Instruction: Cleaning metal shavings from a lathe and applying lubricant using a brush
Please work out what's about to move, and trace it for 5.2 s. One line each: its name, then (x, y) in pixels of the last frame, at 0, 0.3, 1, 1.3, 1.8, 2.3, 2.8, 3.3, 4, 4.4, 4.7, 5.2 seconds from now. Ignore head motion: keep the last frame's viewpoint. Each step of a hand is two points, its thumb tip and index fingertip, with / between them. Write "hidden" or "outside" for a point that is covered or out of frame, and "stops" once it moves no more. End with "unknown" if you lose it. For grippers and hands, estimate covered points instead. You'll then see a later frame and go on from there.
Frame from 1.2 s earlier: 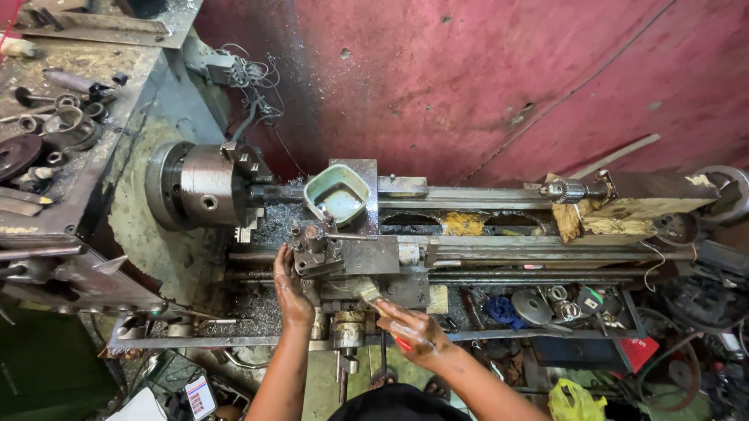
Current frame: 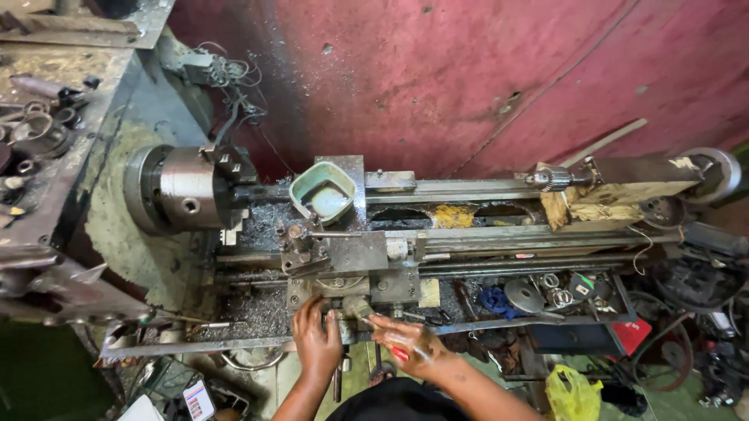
paintbrush with red-tipped handle: (379, 331) (398, 326) (439, 277) (443, 263) (455, 264) (482, 253) (474, 239) (468, 224) (389, 202) (375, 203) (369, 193) (371, 151)
pale green plastic tub: (323, 193) (323, 193) (323, 193) (323, 193) (330, 191) (404, 194) (398, 210) (399, 207) stops
left hand: (331, 312)/(328, 300) (354, 314)/(349, 300) (385, 291)/(384, 272) (377, 231)/(371, 210) (353, 201)/(359, 204) (411, 204)/(415, 209) (408, 216)/(410, 219) (404, 224)/(400, 223) (346, 214)/(347, 208) (354, 216)/(351, 213) (364, 217)/(342, 206) (379, 208)/(353, 201)
right hand: (389, 347)/(375, 330) (408, 343)/(394, 317) (444, 290)/(438, 278) (443, 269)/(442, 266) (453, 267)/(451, 264) (487, 258)/(486, 256) (482, 245)/(480, 241) (476, 232)/(473, 223) (385, 209)/(382, 205) (370, 215)/(363, 208) (364, 197)/(358, 189) (367, 155)/(361, 149)

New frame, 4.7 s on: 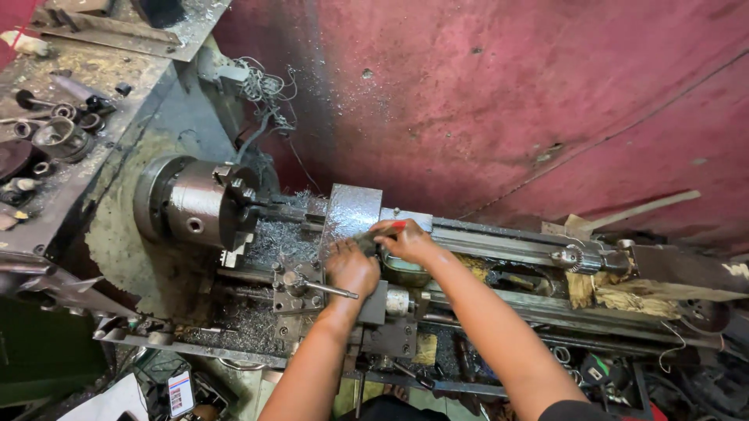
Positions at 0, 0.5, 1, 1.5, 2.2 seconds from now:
paintbrush with red-tipped handle: (379, 234) (389, 192) (384, 201) (393, 193) (383, 251)
left hand: (369, 258)/(349, 242) (385, 254)/(361, 239) (386, 253)/(356, 235) (385, 251)/(356, 235) (357, 242)/(355, 231)
right hand: (373, 238)/(369, 227) (384, 195)/(379, 188) (380, 203)/(375, 195) (384, 194)/(382, 186) (385, 261)/(374, 254)

